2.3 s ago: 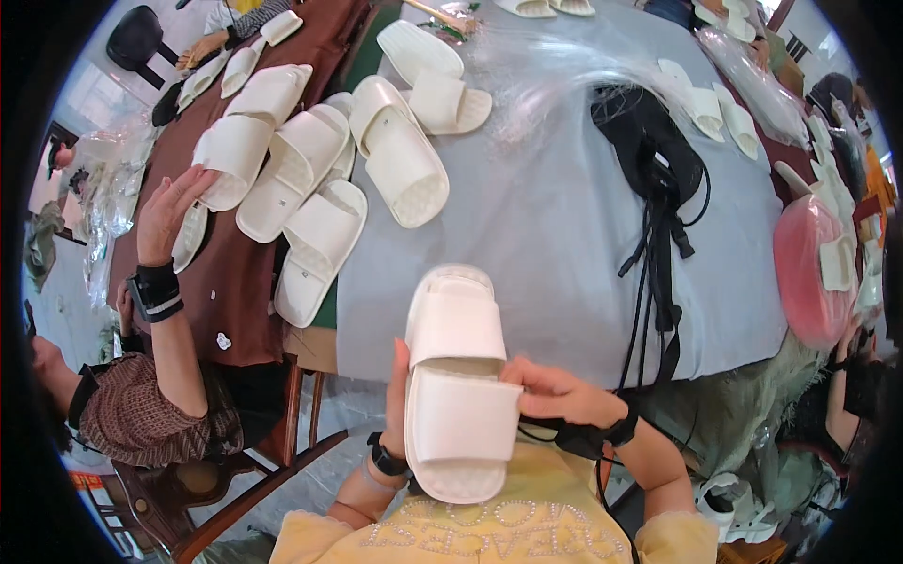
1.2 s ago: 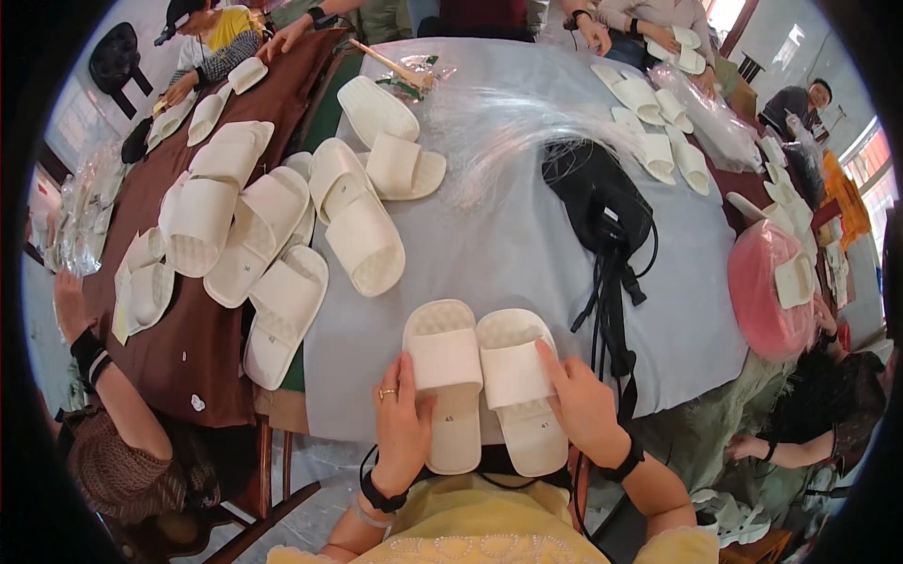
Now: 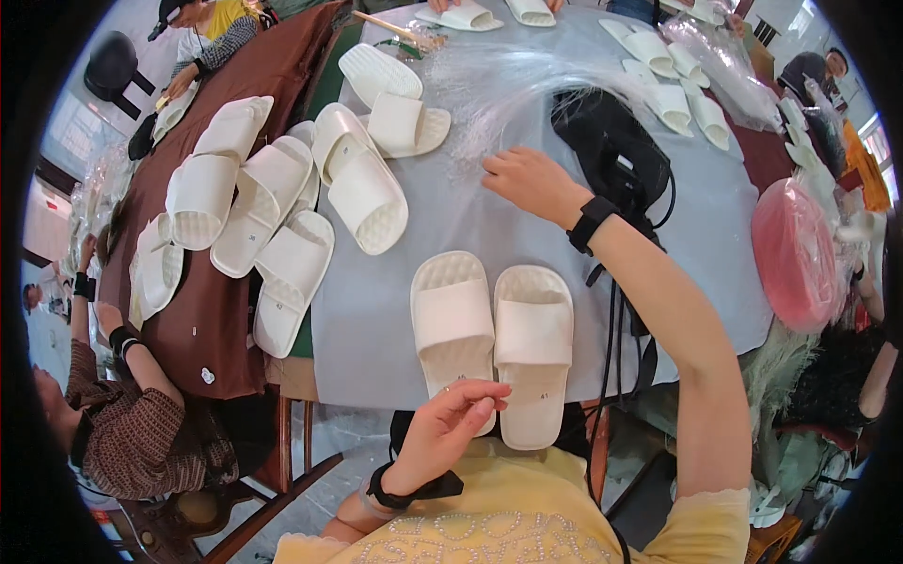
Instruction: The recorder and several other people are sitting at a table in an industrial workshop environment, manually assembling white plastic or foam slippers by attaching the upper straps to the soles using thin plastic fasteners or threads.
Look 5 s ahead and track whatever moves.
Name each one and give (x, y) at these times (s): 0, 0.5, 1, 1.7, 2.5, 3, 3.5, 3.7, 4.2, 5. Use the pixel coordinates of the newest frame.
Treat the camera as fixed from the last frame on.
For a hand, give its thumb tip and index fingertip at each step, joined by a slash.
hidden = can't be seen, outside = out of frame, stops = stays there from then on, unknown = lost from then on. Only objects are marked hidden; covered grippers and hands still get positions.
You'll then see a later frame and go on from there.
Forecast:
nested pair of white slippers: (358, 178) (358, 178) (358, 178) (358, 178) (358, 178) (358, 178) (348, 177) (347, 80) outside hidden
thin clear plastic fastener: hidden hidden (397, 378) (493, 424) (498, 425) (490, 385) (422, 388) (422, 390) (418, 395) (446, 336)
left hand: (484, 405)/(500, 390) (294, 356)/(321, 340) (398, 400)/(412, 388) (474, 426)/(470, 405) (482, 430)/(491, 428) (473, 413)/(479, 417) (412, 384)/(426, 391) (397, 371)/(412, 379) (402, 391)/(412, 393) (426, 362)/(434, 367)
right hand: (503, 190)/(487, 184) (517, 471)/(495, 457) (571, 415)/(560, 417) (516, 435)/(507, 427) (509, 428)/(502, 418) (550, 326)/(551, 307) (351, 211)/(378, 184) (386, 198)/(422, 141) (589, 13)/(593, 2) (496, 349)/(489, 326)

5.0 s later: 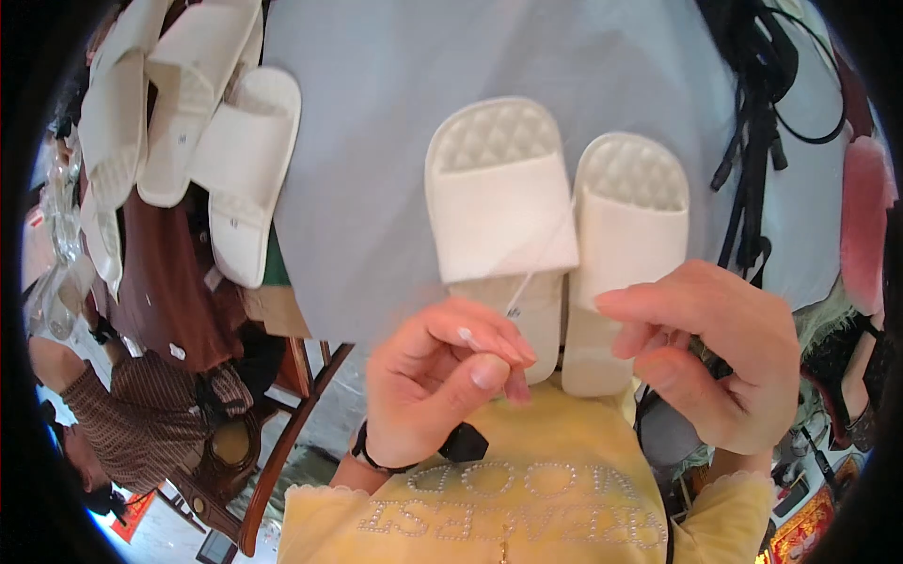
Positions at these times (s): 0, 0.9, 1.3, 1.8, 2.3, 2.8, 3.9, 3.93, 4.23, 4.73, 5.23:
white slide slipper: (501, 226) (501, 226) (501, 226) (501, 226) (501, 226) (501, 226) (486, 253) (487, 257) (508, 280) stops
thin clear plastic fastener: (519, 292) hidden hidden hidden hidden hidden hidden hidden (587, 67) (553, 66) (581, 110)
left hand: (485, 360)/(494, 348) (538, 396)/(545, 380) (624, 331)/(622, 321) (619, 308)/(619, 283) (632, 302)/(639, 279) (487, 367)/(502, 357) (473, 338)/(481, 304) (467, 340)/(475, 297) (606, 100)/(607, 72) (542, 81)/(552, 80) (549, 106)/(568, 100)
right hand: (634, 364)/(615, 296) (681, 176)/(673, 158) (689, 186)/(684, 174) (647, 198)/(654, 192) (622, 206)/(624, 212) (755, 75)/(726, 64) (499, 145)/(503, 144) (522, 126)/(521, 124) (615, 64)/(582, 62) (633, 73)/(604, 77) (611, 132)/(597, 138)

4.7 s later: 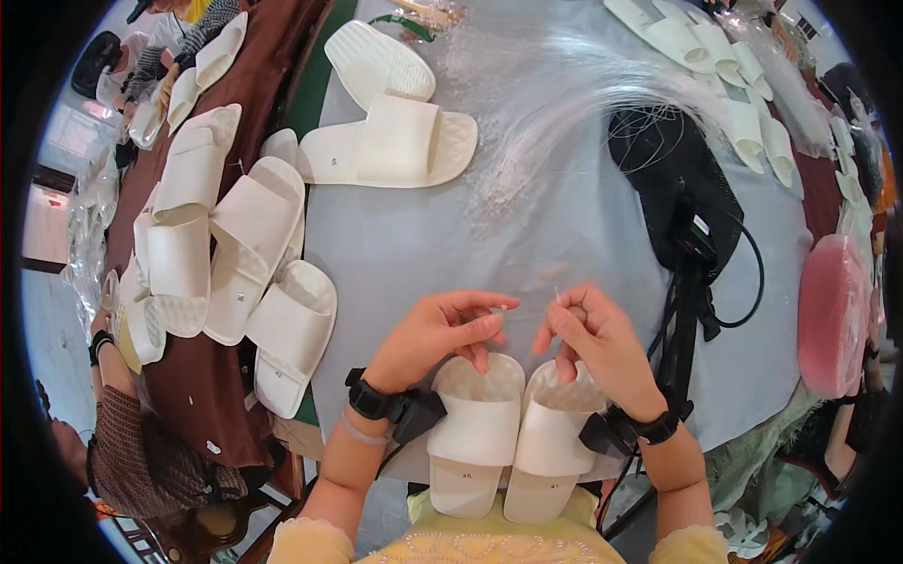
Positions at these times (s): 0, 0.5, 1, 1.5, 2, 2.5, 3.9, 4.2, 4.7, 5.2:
thin clear plastic fastener: (505, 309) (520, 343) (516, 361) (518, 363) (517, 364) (544, 358) (516, 351) (519, 352) (520, 360) (521, 360)
left hand: (496, 323)/(508, 310) (496, 347)/(512, 335) (501, 364)/(508, 348) (500, 367)/(505, 350) (500, 365)/(505, 345) (526, 366)/(529, 356) (505, 357)/(508, 344) (507, 356)/(508, 343) (508, 363)/(509, 354) (509, 361)/(512, 346)
right hand: (556, 315)/(540, 314) (538, 357)/(531, 357) (533, 373)/(532, 367) (537, 373)/(533, 369) (536, 372)/(532, 366) (550, 367)/(555, 366) (531, 361)/(527, 358) (536, 358)/(537, 353) (533, 362)/(533, 357) (533, 364)/(528, 359)

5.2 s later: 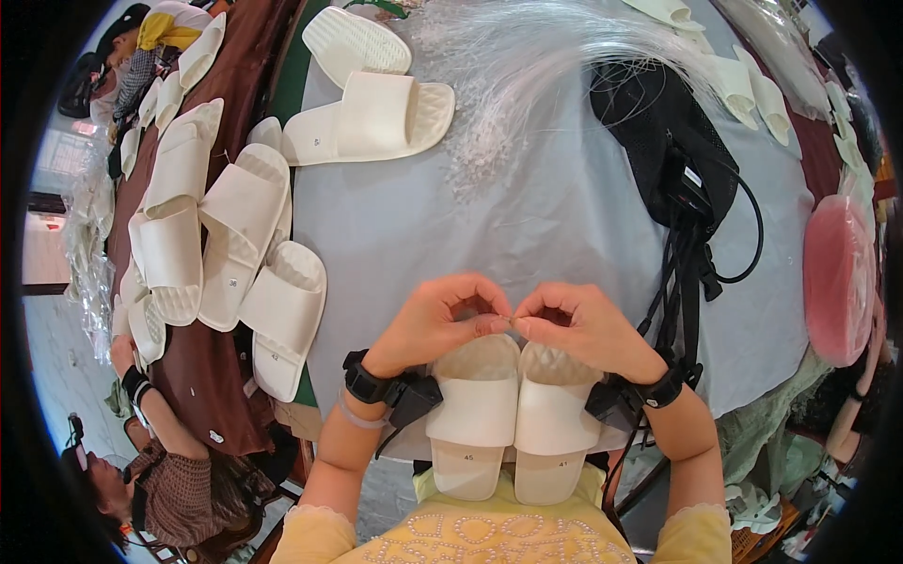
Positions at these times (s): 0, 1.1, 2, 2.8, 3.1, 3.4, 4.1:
thin clear plastic fastener: (512, 321) (515, 339) (517, 351) (512, 314) (509, 325) (515, 338) (515, 339)
left hand: (500, 323)/(503, 308) (501, 348)/(506, 329) (494, 363)/(501, 339) (471, 299)/(475, 285) (490, 335)/(486, 307) (494, 350)/(498, 328) (492, 339)/(490, 333)
right hand: (525, 325)/(520, 320) (529, 345)/(523, 342) (531, 355)/(526, 355) (543, 315)/(538, 315) (536, 331)/(529, 323) (536, 339)/(533, 331) (536, 343)/(534, 336)

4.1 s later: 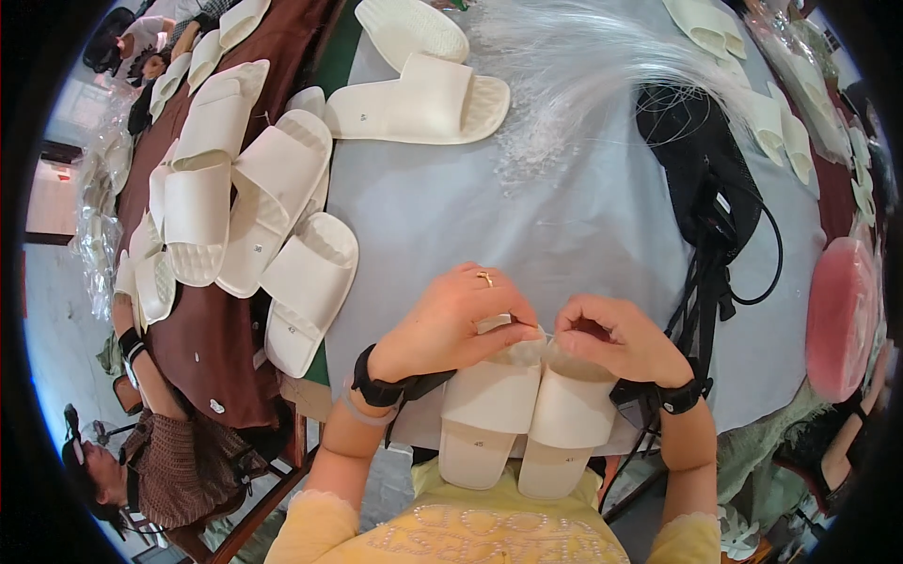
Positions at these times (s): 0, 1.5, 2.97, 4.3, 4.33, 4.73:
white slide slipper: (488, 405) (488, 405) (766, 396) (829, 294) stops
white slide slipper: (570, 416) (570, 416) (828, 387) (868, 375) stops
white slide slipper: hidden hidden (215, 307) (450, 427) (456, 427) (450, 401)
white slide slipper: hidden hidden (283, 306) (625, 383) (643, 381) (588, 386)
left hand: (526, 332)/(526, 326) (375, 391)/(358, 350) (348, 388)/(319, 359) (375, 451)/(393, 431) (386, 458)/(405, 438) (413, 476)/(410, 428)
right hand: (566, 341)/(563, 334) (666, 438)/(647, 428) (793, 428)/(789, 424) (547, 433)/(549, 395) (564, 434)/(568, 404) (632, 445)/(647, 418)

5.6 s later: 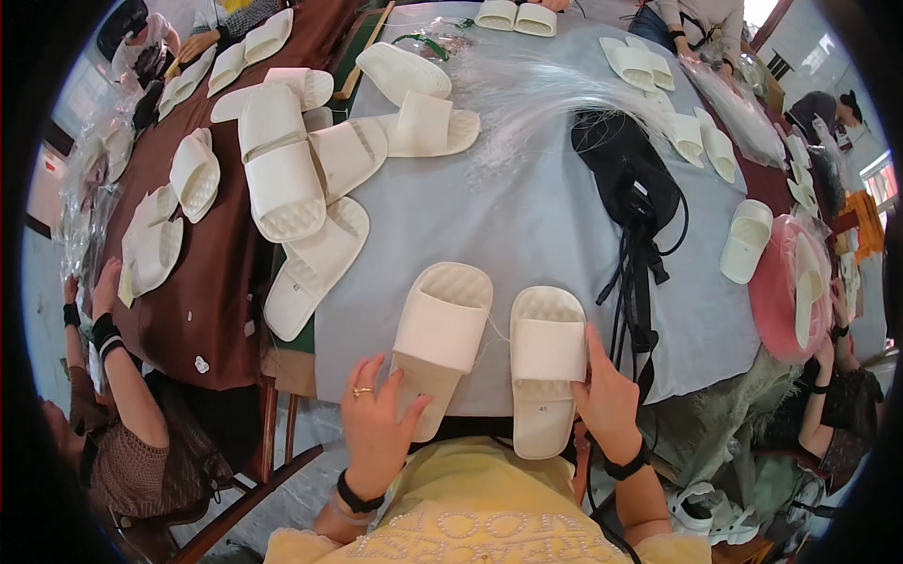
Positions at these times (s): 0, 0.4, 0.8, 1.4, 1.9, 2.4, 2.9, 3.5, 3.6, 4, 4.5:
white slide slipper: (546, 369) (528, 368) stops
thin clear plastic fastener: hidden hidden hidden hidden (389, 341) (542, 420) hidden hidden hidden (566, 319) (569, 294)
left hand: (425, 401)/(397, 363) (426, 399)/(411, 376) (433, 360)/(411, 324) (395, 350)/(427, 344) (396, 379)/(416, 361) (493, 431)/(508, 430) (536, 374)/(545, 372) (540, 374)/(547, 363) (543, 375)/(548, 365) (570, 402)/(572, 364) (530, 425)/(545, 404)
right hand: (576, 385)/(593, 328) (579, 387)/(580, 337) (531, 210)/(534, 197) (513, 485)/(501, 479) (582, 421)/(579, 418) (584, 417)/(583, 408) (554, 299)/(551, 300) (551, 315)/(554, 329) (548, 313)/(552, 326) (579, 304)/(567, 308) (593, 284)/(580, 286)

